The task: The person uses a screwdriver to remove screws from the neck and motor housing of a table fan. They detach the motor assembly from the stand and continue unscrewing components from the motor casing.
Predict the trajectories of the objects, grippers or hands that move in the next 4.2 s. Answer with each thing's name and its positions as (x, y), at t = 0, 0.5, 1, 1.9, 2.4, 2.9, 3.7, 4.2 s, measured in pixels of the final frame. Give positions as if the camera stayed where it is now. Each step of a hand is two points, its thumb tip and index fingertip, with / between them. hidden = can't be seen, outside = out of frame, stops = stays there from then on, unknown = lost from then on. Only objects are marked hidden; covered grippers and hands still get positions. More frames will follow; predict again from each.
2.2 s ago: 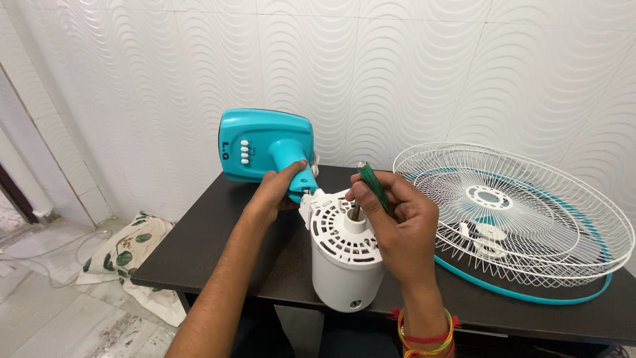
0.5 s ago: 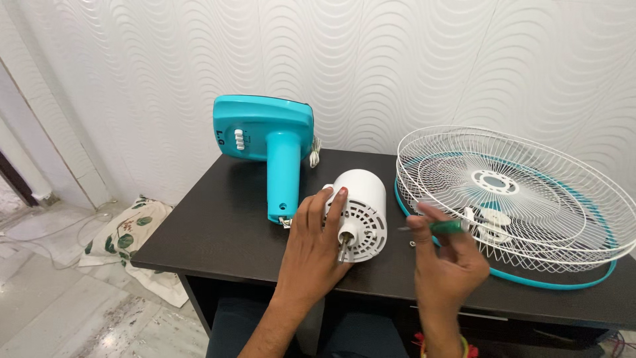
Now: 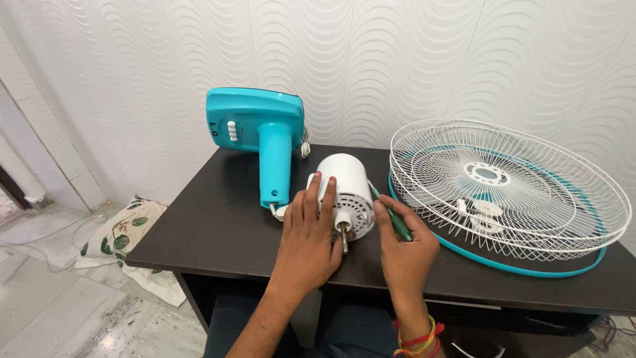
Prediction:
green-handled screwdriver: (392, 214) (392, 231) (375, 230) (368, 234) (367, 228) (368, 227) (369, 234) (362, 232)
left hand: (342, 235)/(332, 179) (336, 230)/(330, 178) (334, 227)/(322, 180) (345, 198)/(337, 135) (348, 189)/(344, 149) (334, 165)/(342, 148) stops
right hand: (378, 207)/(383, 197) (374, 218)/(384, 220) (359, 218)/(370, 217) (351, 222)/(363, 223) (351, 221)/(362, 215) (361, 220)/(363, 213) (362, 222)/(371, 234) (355, 225)/(363, 235)

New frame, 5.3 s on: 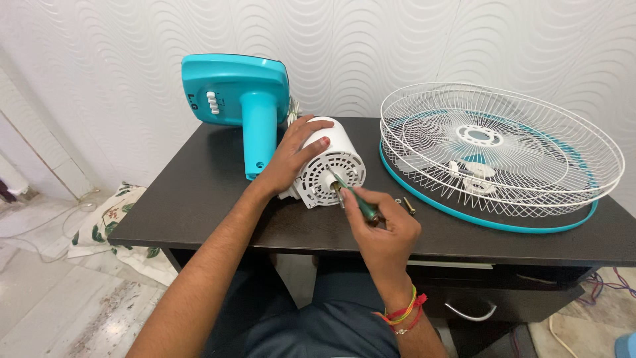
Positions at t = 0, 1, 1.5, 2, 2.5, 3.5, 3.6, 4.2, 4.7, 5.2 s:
green-handled screwdriver: (358, 201) (352, 193) (355, 192) (349, 192) (346, 192) (347, 193) (346, 192) (348, 194) (347, 191) (343, 192)
right hand: (346, 195)/(356, 194) (354, 208)/(369, 212) (360, 204)/(369, 203) (346, 204)/(362, 198) (341, 201)/(366, 195) (345, 206)/(364, 198) (347, 206)/(364, 198) (347, 206)/(363, 198) (346, 207)/(354, 198) (348, 208)/(356, 200)

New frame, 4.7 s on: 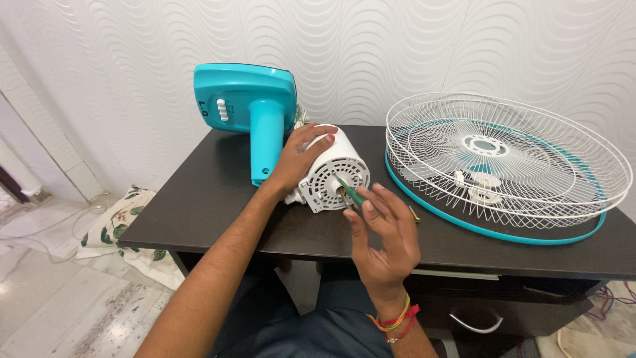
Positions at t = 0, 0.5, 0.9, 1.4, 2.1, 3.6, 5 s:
left hand: (330, 139)/(336, 132) (331, 141)/(336, 133) (331, 140)/(337, 134) (331, 140)/(336, 133) (319, 136)/(319, 124) (339, 200)/(343, 227) (343, 203)/(344, 226)
right hand: (352, 213)/(361, 204) (354, 214)/(362, 206) (359, 213)/(363, 202) (360, 212)/(372, 206) (356, 216)/(369, 210) (342, 227)/(350, 218) (343, 226)/(364, 221)

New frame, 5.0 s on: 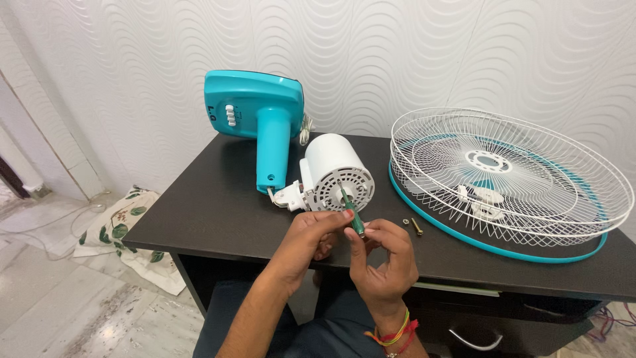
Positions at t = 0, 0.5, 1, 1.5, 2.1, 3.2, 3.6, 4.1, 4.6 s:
left hand: (347, 211)/(347, 234) (349, 211)/(351, 236) (348, 208)/(353, 234) (347, 207)/(352, 230) (350, 209)/(351, 236) (350, 211)/(354, 234) (348, 210)/(351, 237) (352, 211)/(361, 235) (351, 207)/(352, 239)

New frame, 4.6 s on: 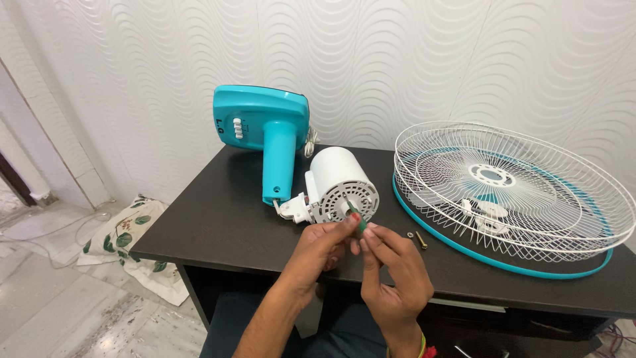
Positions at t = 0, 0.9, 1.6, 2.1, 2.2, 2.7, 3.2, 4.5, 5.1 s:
right hand: (362, 242)/(367, 233) (357, 245)/(374, 238) (359, 249)/(369, 241) (357, 249)/(372, 240) (357, 251)/(370, 240) (357, 251)/(370, 242) (358, 250)/(372, 244) stops

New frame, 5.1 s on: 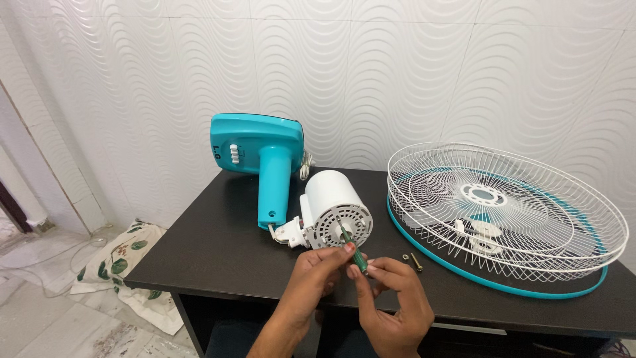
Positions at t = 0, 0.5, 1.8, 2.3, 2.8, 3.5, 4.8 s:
green-handled screwdriver: (354, 251) (354, 245) (354, 250) (355, 255) (391, 275) (465, 280) (446, 255)
left hand: (347, 243)/(358, 268) (334, 231)/(334, 217) (331, 228)/(335, 216) (340, 232)/(337, 218) (337, 228)/(335, 217) (393, 255)/(396, 247) (402, 266)/(397, 264)
right hand: (355, 273)/(370, 269) (363, 268)/(369, 261) (358, 274)/(369, 265) (356, 278)/(368, 269) (408, 270)/(410, 259) (491, 258)/(465, 255) (461, 256)/(464, 255)

